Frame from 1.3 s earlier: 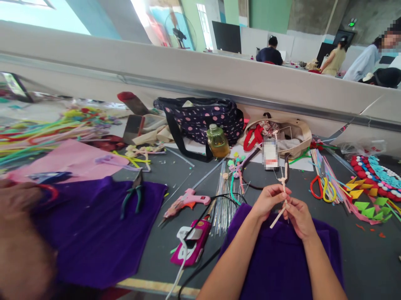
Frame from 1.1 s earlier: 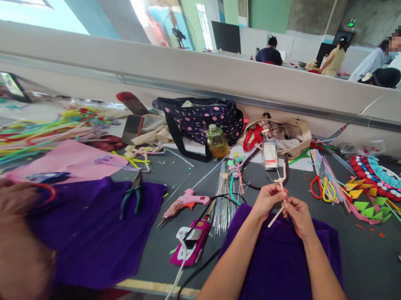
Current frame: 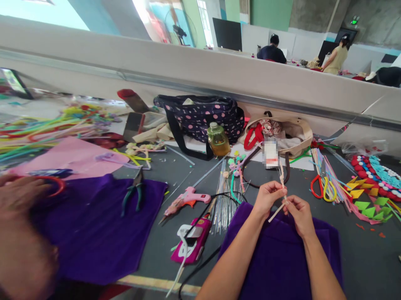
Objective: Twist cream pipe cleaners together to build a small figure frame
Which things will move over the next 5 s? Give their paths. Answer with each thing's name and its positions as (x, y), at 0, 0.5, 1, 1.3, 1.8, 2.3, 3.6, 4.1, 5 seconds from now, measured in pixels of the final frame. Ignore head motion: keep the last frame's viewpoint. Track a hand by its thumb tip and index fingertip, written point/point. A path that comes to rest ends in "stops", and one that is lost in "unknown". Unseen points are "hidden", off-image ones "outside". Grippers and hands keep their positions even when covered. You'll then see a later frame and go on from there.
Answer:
left hand: (288, 191)/(283, 191) (283, 186)/(282, 187) (285, 187)/(285, 187) (287, 189)/(287, 189) (289, 193)/(289, 195) (287, 190)/(285, 192) (288, 192)/(285, 192) (288, 192)/(285, 193) (289, 193)/(292, 191)
right hand: (285, 202)/(282, 204) (291, 196)/(284, 197) (286, 200)/(282, 206) (287, 201)/(283, 200) (283, 208)/(283, 207) (284, 201)/(285, 204) (287, 205)/(285, 209) stops

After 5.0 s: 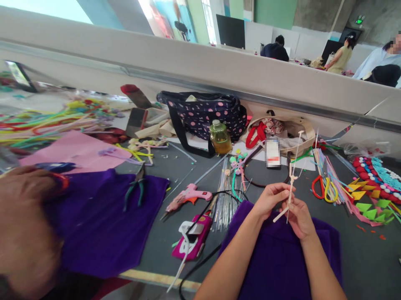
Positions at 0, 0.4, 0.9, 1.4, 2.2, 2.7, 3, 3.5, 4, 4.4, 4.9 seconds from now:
cream pipe cleaner figure frame: (291, 188) (288, 188) (288, 186) (287, 187) (291, 188) (285, 186) (284, 186) (286, 183) (286, 195) (294, 202) (290, 200)
left hand: (291, 193)/(294, 191) (291, 194)/(286, 194) (292, 192)/(287, 192) (290, 193)/(286, 193) (292, 192)/(294, 189) (290, 192)/(283, 191) (290, 191)/(283, 191) (290, 188)/(290, 186) (292, 191)/(292, 192) (302, 202)/(298, 203) (298, 198)/(293, 202)
right hand: (288, 205)/(286, 207) (287, 205)/(285, 207) (285, 203)/(286, 206) (285, 205)/(284, 206) (286, 205)/(286, 208) (285, 203)/(285, 206) (282, 202)/(283, 205) (280, 203)/(280, 207) (297, 193)/(293, 190) (309, 191)/(306, 191) (314, 190)/(308, 189)

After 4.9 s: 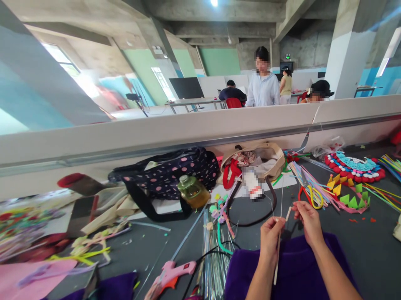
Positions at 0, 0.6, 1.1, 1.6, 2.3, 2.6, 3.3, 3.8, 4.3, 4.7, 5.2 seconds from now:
cream pipe cleaner figure frame: (281, 225) (281, 224) (269, 221) (268, 212) (265, 206) (267, 205) (266, 212) stops
left hand: (286, 219)/(284, 225) (283, 218)/(284, 217) (268, 213)/(269, 209) (270, 213)/(272, 211) (269, 208)/(270, 208) (272, 212)/(275, 211) (269, 216)/(272, 214) (268, 214)/(272, 212) (269, 214)/(270, 215) (271, 215)/(271, 217) (270, 215)/(268, 218)
right hand: (298, 204)/(295, 205) (292, 208)/(290, 210) (271, 236)/(273, 240) (274, 225)/(274, 232) (273, 224)/(271, 222) (274, 225)/(273, 222) (274, 228)/(272, 228) (274, 230)/(273, 226) (276, 227)/(274, 227) stops

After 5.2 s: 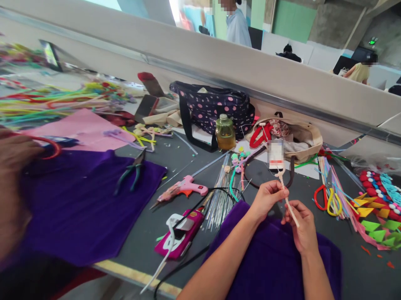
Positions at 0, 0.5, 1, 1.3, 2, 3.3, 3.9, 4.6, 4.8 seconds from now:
left hand: (290, 192)/(284, 194) (291, 193)/(287, 195) (293, 195)/(286, 197) (293, 195)/(286, 197) (292, 195)/(290, 196) (292, 193)/(293, 194) (292, 194)/(285, 196) stops
right hand: (289, 207)/(287, 207) (291, 207)/(288, 210) (289, 207)/(289, 212) (287, 207)/(287, 212) (289, 208)/(288, 213) (287, 208)/(286, 215) (284, 209)/(283, 213) (288, 209)/(288, 216) (287, 208)/(286, 213)

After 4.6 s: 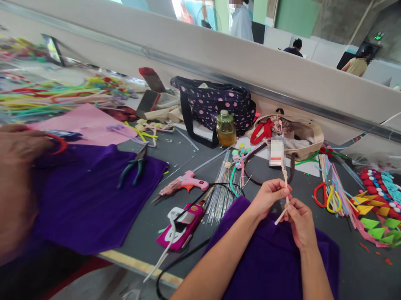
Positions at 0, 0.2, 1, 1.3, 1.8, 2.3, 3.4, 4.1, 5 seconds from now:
right hand: (287, 205)/(287, 212) (286, 204)/(285, 209) (289, 203)/(285, 205) (287, 205)/(284, 206) (287, 204)/(285, 209) stops

